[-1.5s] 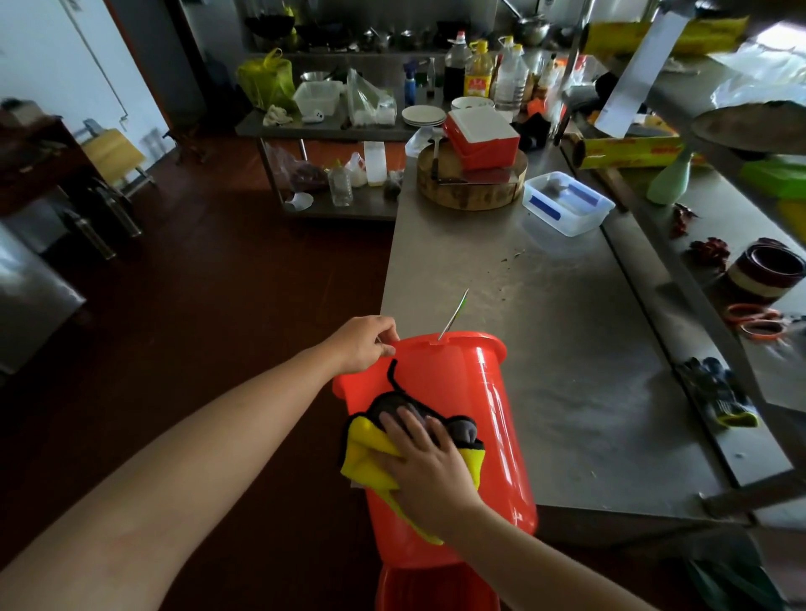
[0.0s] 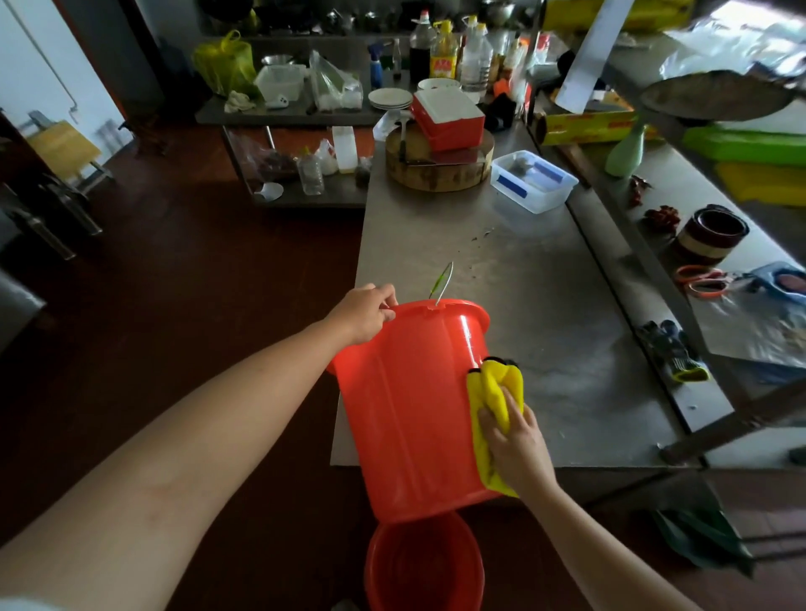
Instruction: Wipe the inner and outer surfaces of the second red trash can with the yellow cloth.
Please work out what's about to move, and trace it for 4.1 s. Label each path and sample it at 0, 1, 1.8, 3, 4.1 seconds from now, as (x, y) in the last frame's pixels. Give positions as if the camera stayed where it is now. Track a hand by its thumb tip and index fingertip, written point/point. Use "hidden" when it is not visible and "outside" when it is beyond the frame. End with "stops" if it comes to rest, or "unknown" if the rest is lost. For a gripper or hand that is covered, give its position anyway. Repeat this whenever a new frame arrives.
red plastic bucket with wire handle: (416, 409) (423, 400) (420, 408) (406, 406) (399, 404)
yellow cloth with black trim: (496, 422) (498, 441) (416, 361) (419, 376) (444, 398)
left hand: (391, 311)/(391, 309) (400, 301)/(405, 301) (389, 307)/(391, 302) (361, 313)/(363, 309) (350, 314)/(355, 312)
right hand: (481, 410)/(499, 384) (485, 446)/(499, 410) (416, 389)/(392, 363) (411, 423)/(398, 379) (436, 419)/(429, 383)

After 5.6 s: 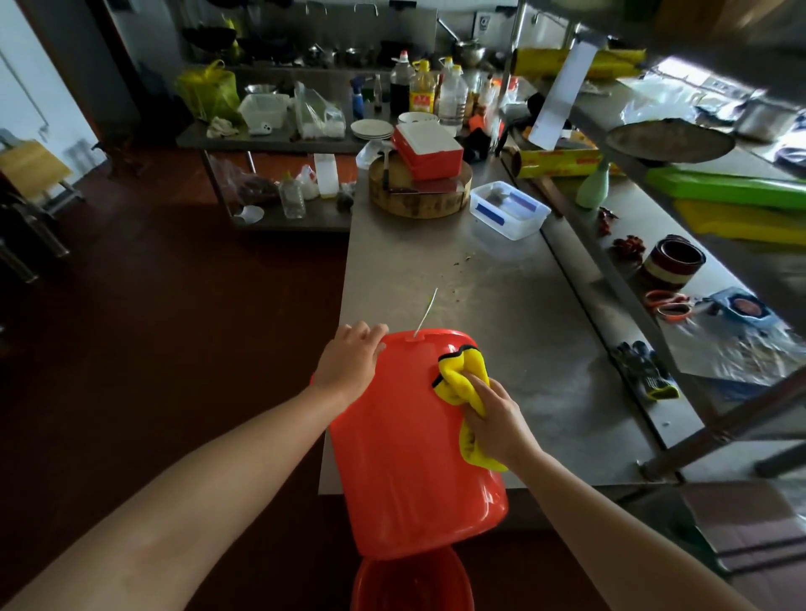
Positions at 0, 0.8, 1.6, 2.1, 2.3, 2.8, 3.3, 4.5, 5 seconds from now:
red plastic bucket with wire handle: (413, 441) (427, 435) (427, 438) (398, 456) (389, 460) (401, 456) (425, 412) stops
yellow cloth with black trim: (469, 403) (507, 366) (456, 335) (402, 366) (396, 353) (398, 377) (409, 359) (461, 379) (462, 388)
left hand: (381, 345)/(381, 333) (345, 340)/(353, 338) (326, 428)/(334, 428) (322, 412)/(339, 421) (334, 388)/(351, 381) (379, 497)/(339, 386) (400, 440)/(360, 372) (408, 443)/(361, 376) (408, 442)/(356, 376)
right hand: (470, 411)/(461, 374) (509, 375)/(504, 334) (455, 350)/(445, 307) (396, 386)/(382, 345) (399, 369)/(387, 332) (381, 384)/(374, 349) (390, 364)/(385, 333) (443, 373)/(437, 347) (449, 390)/(439, 355)

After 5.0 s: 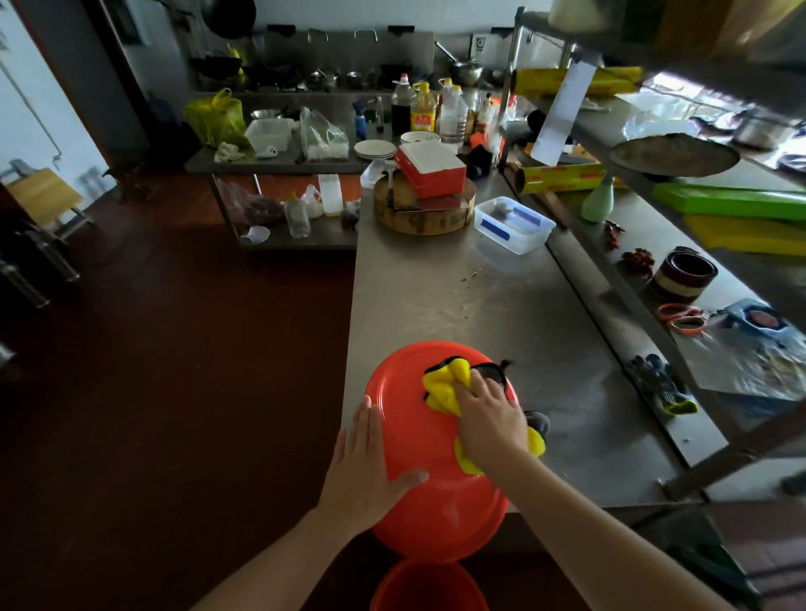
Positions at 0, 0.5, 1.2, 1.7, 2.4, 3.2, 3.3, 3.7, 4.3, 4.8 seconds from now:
yellow cloth with black trim: (479, 411) (438, 431) (453, 451) (496, 452) (437, 386) (457, 427) (452, 403) (455, 391) (462, 401) (476, 411)
left hand: (427, 469)/(371, 401) (436, 486)/(374, 401) (443, 480)/(380, 399) (446, 483)/(382, 396) (444, 478)/(382, 394) (445, 477)/(381, 395) (445, 478)/(383, 396) (445, 474)/(381, 393) (444, 475)/(383, 395) (447, 473)/(387, 394)
right hand: (466, 413)/(454, 377) (416, 440)/(404, 398) (429, 463)/(419, 421) (476, 457)/(462, 417) (422, 388)/(412, 361) (438, 433)/(422, 399) (437, 410)/(421, 377) (447, 408)/(422, 368) (447, 412)/(428, 378) (463, 422)/(440, 386)

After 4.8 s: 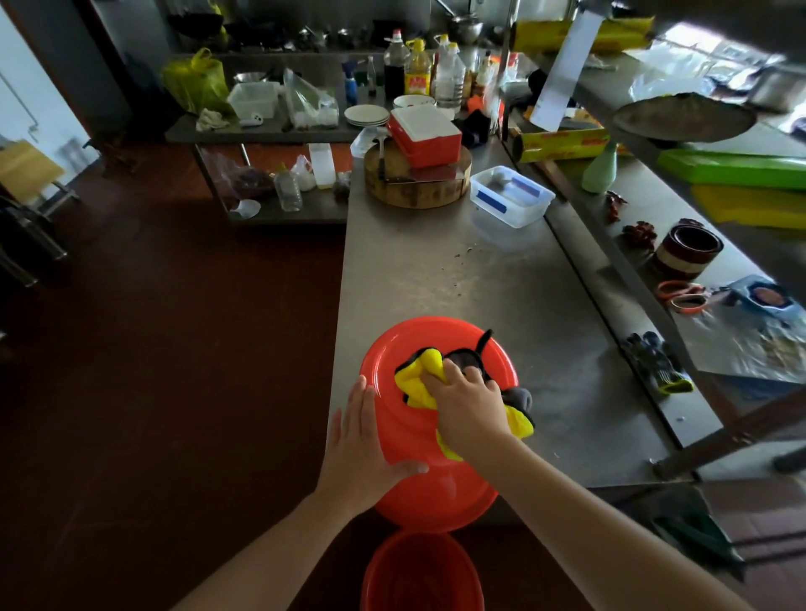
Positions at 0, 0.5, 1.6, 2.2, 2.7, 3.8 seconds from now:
yellow cloth with black trim: (461, 398) (471, 374) (493, 358) (462, 441) (418, 384) (518, 399)
right hand: (446, 410)/(423, 372) (457, 376)/(437, 346) (479, 359)/(460, 334) (440, 446)/(420, 412) (397, 387)/(382, 369) (502, 404)/(489, 385)

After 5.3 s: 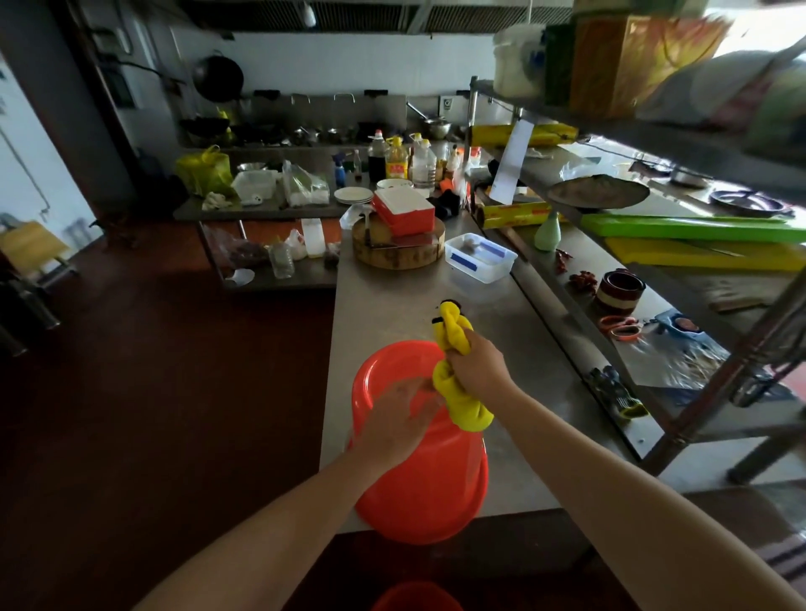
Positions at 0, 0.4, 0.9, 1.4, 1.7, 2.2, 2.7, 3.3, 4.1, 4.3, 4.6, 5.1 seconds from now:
yellow cloth with black trim: (458, 369) (461, 369) (462, 374) (475, 358) (485, 358) (509, 370) (551, 395) (607, 413) (597, 414) (597, 410) (574, 402) (555, 409)
left hand: (441, 391)/(446, 379) (452, 385)/(449, 375) (445, 340)/(445, 340) (403, 313)/(411, 316) (410, 330)/(403, 330) (455, 329)/(446, 329) (554, 364)/(561, 370) (613, 409)/(611, 398) (588, 391)/(592, 386) (578, 376)/(581, 375) (581, 357)/(578, 357) (580, 346)/(575, 346)
right hand: (453, 350)/(447, 347) (454, 342)/(453, 344) (467, 351)/(462, 343) (565, 355)/(565, 337) (577, 370)/(578, 374) (573, 358)/(585, 361) (563, 362)/(559, 367) (617, 388)/(614, 387) (607, 400)/(617, 406) (622, 386)/(627, 390) (630, 374)/(631, 376) (575, 406)/(585, 410)

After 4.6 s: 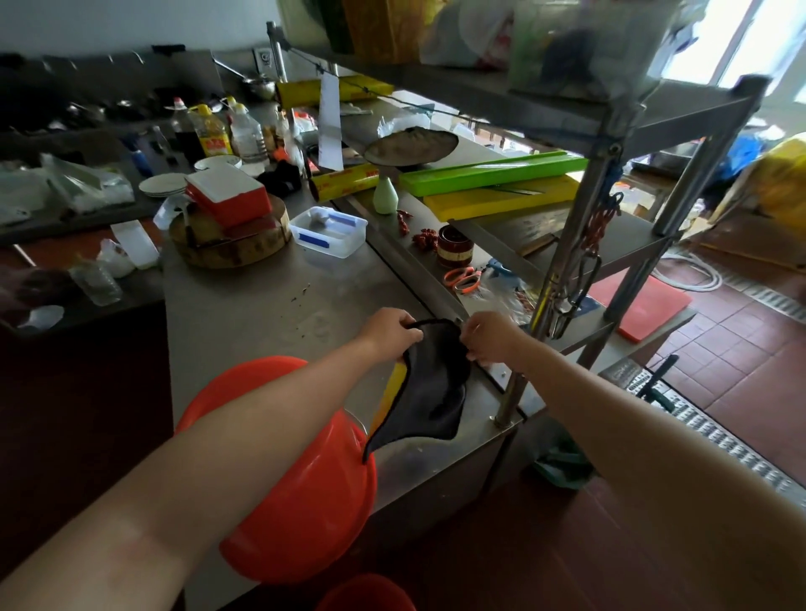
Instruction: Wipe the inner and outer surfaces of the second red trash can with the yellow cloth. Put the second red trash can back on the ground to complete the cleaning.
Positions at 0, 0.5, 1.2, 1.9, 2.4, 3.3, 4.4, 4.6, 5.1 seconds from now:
yellow cloth with black trim: (422, 383) (405, 396) (418, 390) (409, 369) (435, 375) (424, 440) stops
left hand: (417, 336)/(415, 337) (410, 328)/(407, 329) (413, 335)/(410, 336) (396, 325)/(394, 307) (416, 334)/(413, 323) (419, 489)/(418, 475) (415, 445)/(411, 426) (420, 479)/(420, 445) (423, 468)/(426, 444)
right hand: (466, 338)/(468, 338) (425, 385)/(436, 384) (435, 339)/(435, 345) (442, 323)/(438, 326) (468, 322)/(464, 328) (473, 462)/(461, 462) (426, 426)/(420, 403) (442, 470)/(424, 440) (462, 454)/(443, 434)

